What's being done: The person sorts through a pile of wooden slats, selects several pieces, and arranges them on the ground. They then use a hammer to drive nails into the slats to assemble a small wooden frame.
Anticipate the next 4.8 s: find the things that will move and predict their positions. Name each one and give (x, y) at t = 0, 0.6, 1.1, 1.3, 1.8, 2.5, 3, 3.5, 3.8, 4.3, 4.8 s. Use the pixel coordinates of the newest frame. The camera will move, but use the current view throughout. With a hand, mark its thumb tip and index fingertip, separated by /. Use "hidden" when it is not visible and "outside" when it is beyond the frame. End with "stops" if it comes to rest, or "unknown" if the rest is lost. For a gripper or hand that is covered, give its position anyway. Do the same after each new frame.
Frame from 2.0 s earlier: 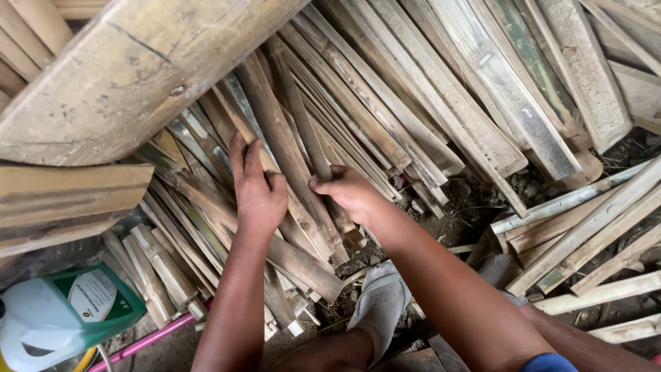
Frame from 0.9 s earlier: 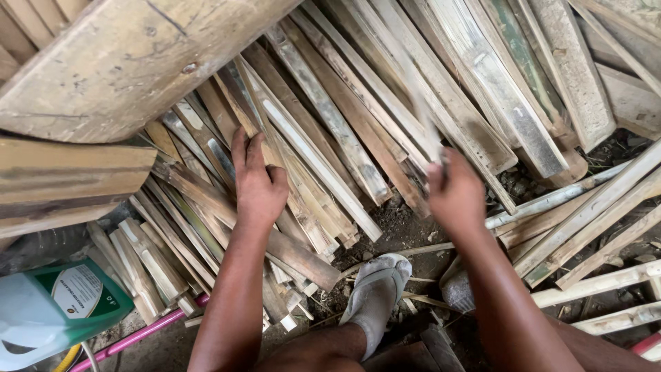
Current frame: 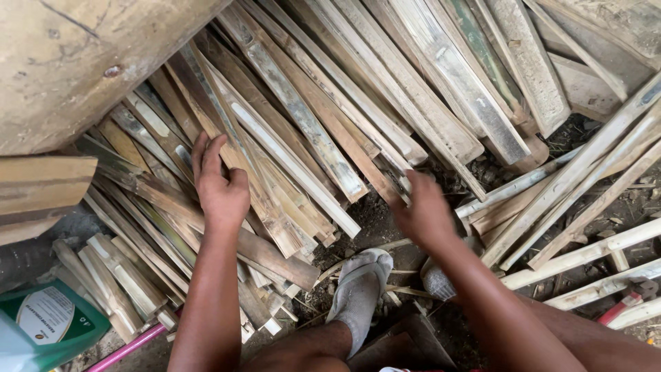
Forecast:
wide yellow-stained bamboo slat: hidden hidden hidden hidden hidden (297, 110) (291, 122) (271, 133) (261, 133) hidden hidden
left hand: (231, 171)/(222, 138) (232, 170)/(225, 137) (234, 166)/(214, 133) (264, 159)/(259, 136) (258, 170)/(263, 157) (259, 173)/(263, 160) (258, 173)/(263, 158) (259, 167)/(261, 152) (290, 151)/(275, 125) (274, 153)/(263, 165) (274, 152)/(265, 152)
right hand: (402, 197)/(411, 177) (318, 172)/(335, 156) (271, 202)/(275, 164) (261, 210)/(269, 175) (332, 155)/(352, 119) (329, 147)/(337, 132) (325, 173)/(330, 157) (303, 191)/(297, 187) (287, 202)/(290, 182) (335, 158)/(353, 123) (320, 157)/(335, 141)

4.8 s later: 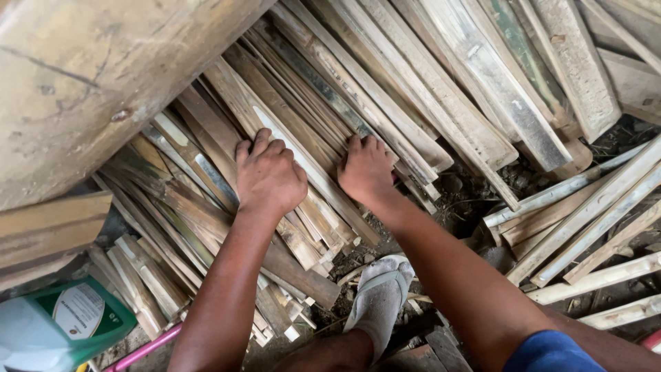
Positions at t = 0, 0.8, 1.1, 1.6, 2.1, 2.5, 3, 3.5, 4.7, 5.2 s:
bunch of pale bamboo slats: hidden hidden hidden (287, 109) (301, 120) (327, 115) (344, 111) (338, 113) (336, 118) (337, 124)
right hand: (340, 165)/(356, 148) (323, 165)/(342, 137) (334, 179)/(333, 143) (315, 187)/(323, 154) (323, 172)/(335, 158) (356, 159)/(364, 149) (383, 165)/(391, 160) (368, 183)/(388, 156) (383, 206)/(386, 178) (370, 200)/(393, 177)

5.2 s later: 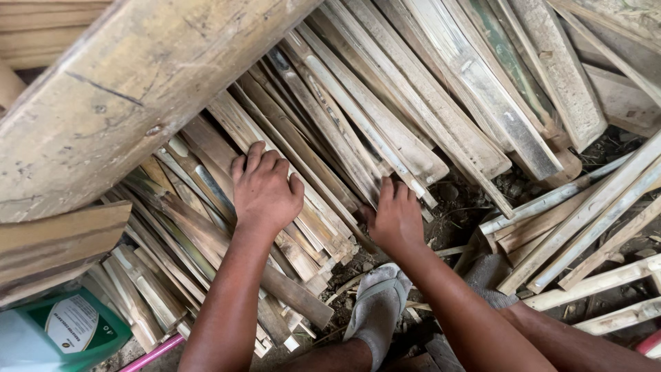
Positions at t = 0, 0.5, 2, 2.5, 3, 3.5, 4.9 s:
bunch of pale bamboo slats: (336, 132) (363, 163) (621, 251) stops
narrow tan bamboo slat: hidden hidden (336, 118) (338, 109) (275, 139) (279, 149) hidden
pale speckled bamboo slat: hidden hidden hidden hidden (334, 120) (326, 120) (287, 138)
left hand: (293, 175)/(282, 166) (295, 176)/(285, 167) (293, 173)/(283, 162) (292, 174)/(281, 163) (302, 174)/(290, 151) (299, 175)/(291, 152) (311, 172)/(299, 149)
right hand: (368, 207)/(389, 184) (417, 234)/(408, 239) (370, 184)/(381, 181) (374, 184)/(385, 165) (350, 203)/(344, 176) (366, 189)/(374, 178) (399, 186)/(400, 170)

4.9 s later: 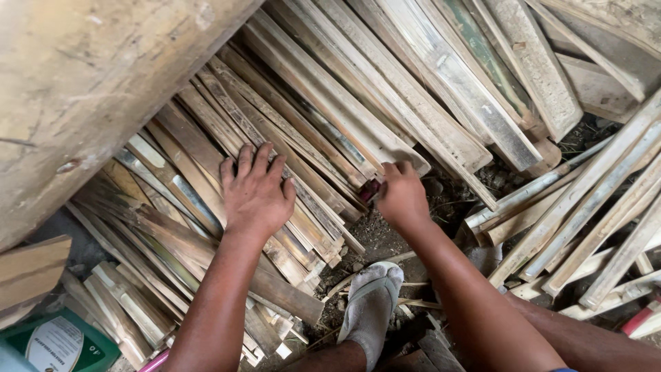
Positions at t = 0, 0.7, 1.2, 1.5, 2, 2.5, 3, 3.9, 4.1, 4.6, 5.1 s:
long reddish-brown slat: (305, 124) (298, 123) (298, 140) (296, 140) (272, 139) (282, 130) (530, 106) (522, 110) stops
left hand: (290, 179)/(278, 155) (289, 178)/(274, 152) (288, 179)/(274, 153) (289, 178)/(274, 152) (294, 173)/(271, 136) (300, 175)/(274, 141) (292, 179)/(275, 151) stops
right hand: (384, 186)/(384, 168) (350, 191)/(350, 178) (350, 194)/(345, 181) (352, 184)/(334, 195) (320, 213)/(320, 186) (336, 206)/(340, 182) (477, 188)/(511, 160) (344, 189)/(350, 164) (324, 184)/(350, 152) (325, 180)/(351, 154) (336, 178)/(342, 146)

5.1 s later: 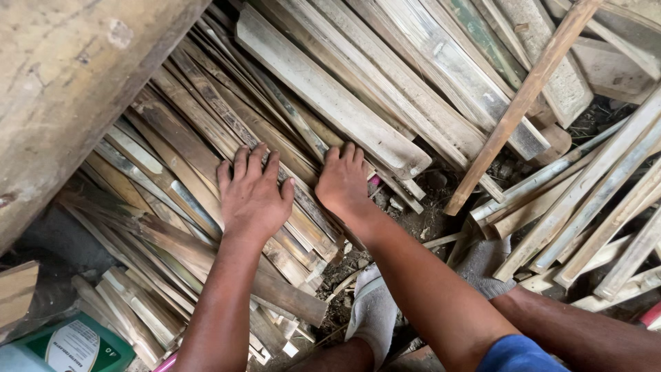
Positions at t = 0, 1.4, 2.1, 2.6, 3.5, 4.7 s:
bunch of weathered bamboo slats: (289, 112) (283, 119) (297, 151) (327, 179) (322, 153) (363, 117)
right hand: (335, 175)/(340, 142) (311, 176)/(322, 156) (355, 219)/(318, 214) (395, 231)/(359, 245) (383, 224)/(397, 196) (406, 210)/(427, 202)

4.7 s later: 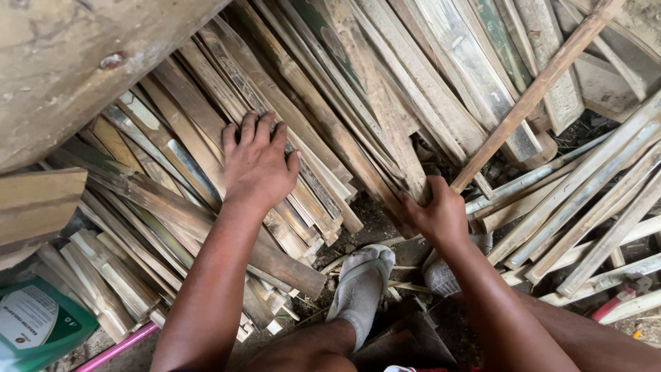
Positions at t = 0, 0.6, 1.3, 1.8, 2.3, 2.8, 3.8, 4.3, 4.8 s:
bunch of weathered bamboo slats: (374, 98) (319, 115) (407, 94) (390, 116) (523, 124) outside (613, 209) stops
left hand: (295, 151)/(278, 123) (295, 150)/(279, 123) (295, 146)/(279, 118) (295, 143)/(277, 115) (293, 138)/(278, 104) (285, 140)/(271, 109) (298, 146)/(281, 116) stops
right hand: (401, 195)/(422, 189) (392, 208)/(394, 200) (400, 214)/(415, 196) (410, 219)/(406, 213) (456, 212)/(480, 202) (563, 209)/(598, 217) (396, 192)/(397, 182) (397, 210)/(407, 174) (386, 209)/(407, 190)

